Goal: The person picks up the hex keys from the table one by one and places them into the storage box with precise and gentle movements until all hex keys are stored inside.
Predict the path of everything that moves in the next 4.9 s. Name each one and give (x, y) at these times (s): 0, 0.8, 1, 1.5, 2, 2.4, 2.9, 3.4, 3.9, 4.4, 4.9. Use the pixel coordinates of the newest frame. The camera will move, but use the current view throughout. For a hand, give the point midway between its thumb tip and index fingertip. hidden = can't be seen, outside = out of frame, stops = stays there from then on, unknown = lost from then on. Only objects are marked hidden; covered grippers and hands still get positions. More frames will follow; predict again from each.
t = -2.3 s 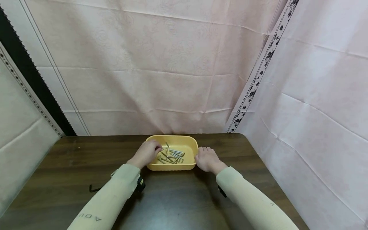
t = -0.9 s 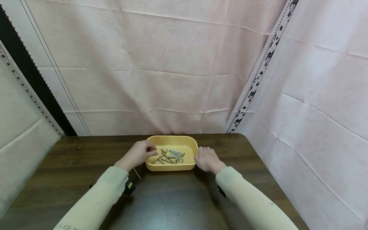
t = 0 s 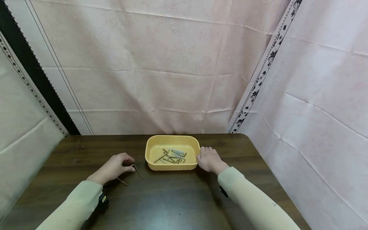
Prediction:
silver hex key: (137, 171) (138, 171) (137, 173) (138, 177) (137, 173) (131, 159) (133, 155) (139, 149) (152, 146) (168, 147) (171, 150)
left hand: (133, 165) (136, 169) (134, 171) (132, 175) (131, 173) (127, 161) (129, 157) (135, 151) (149, 148) (166, 148) (168, 151)

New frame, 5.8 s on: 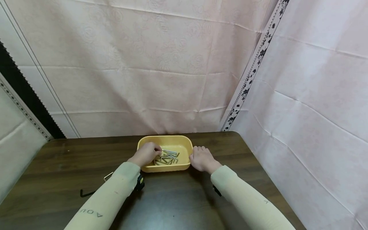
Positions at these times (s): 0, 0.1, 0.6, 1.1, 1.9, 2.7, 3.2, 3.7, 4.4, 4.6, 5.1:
silver hex key: (106, 176) (106, 176) (106, 176) (106, 176) (106, 176) (107, 191) (110, 191) (114, 183) (120, 176) (125, 172) (142, 162)
left hand: (160, 153) (161, 152) (151, 149) (133, 159) (113, 182) (110, 187) (111, 186) (113, 180) (120, 167) (124, 164) (141, 156)

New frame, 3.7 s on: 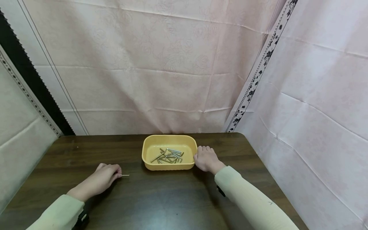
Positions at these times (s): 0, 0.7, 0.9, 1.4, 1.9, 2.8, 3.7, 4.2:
silver hex key: (123, 175) (129, 164) (133, 161) (150, 154) (166, 151) (170, 152) hidden hidden
left hand: (120, 176) (126, 164) (130, 161) (147, 153) (162, 152) (166, 154) (160, 158) (137, 162)

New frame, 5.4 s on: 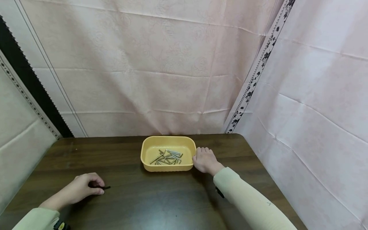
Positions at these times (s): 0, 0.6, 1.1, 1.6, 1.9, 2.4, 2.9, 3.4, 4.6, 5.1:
black hex key: (102, 188) (107, 187) (108, 181) (120, 169) (131, 163) (147, 155) (163, 151) (166, 153) hidden hidden
left hand: (103, 189) (102, 188) (104, 181) (118, 170) (130, 163) (148, 155) (163, 153) (164, 155) (158, 157) (141, 151)

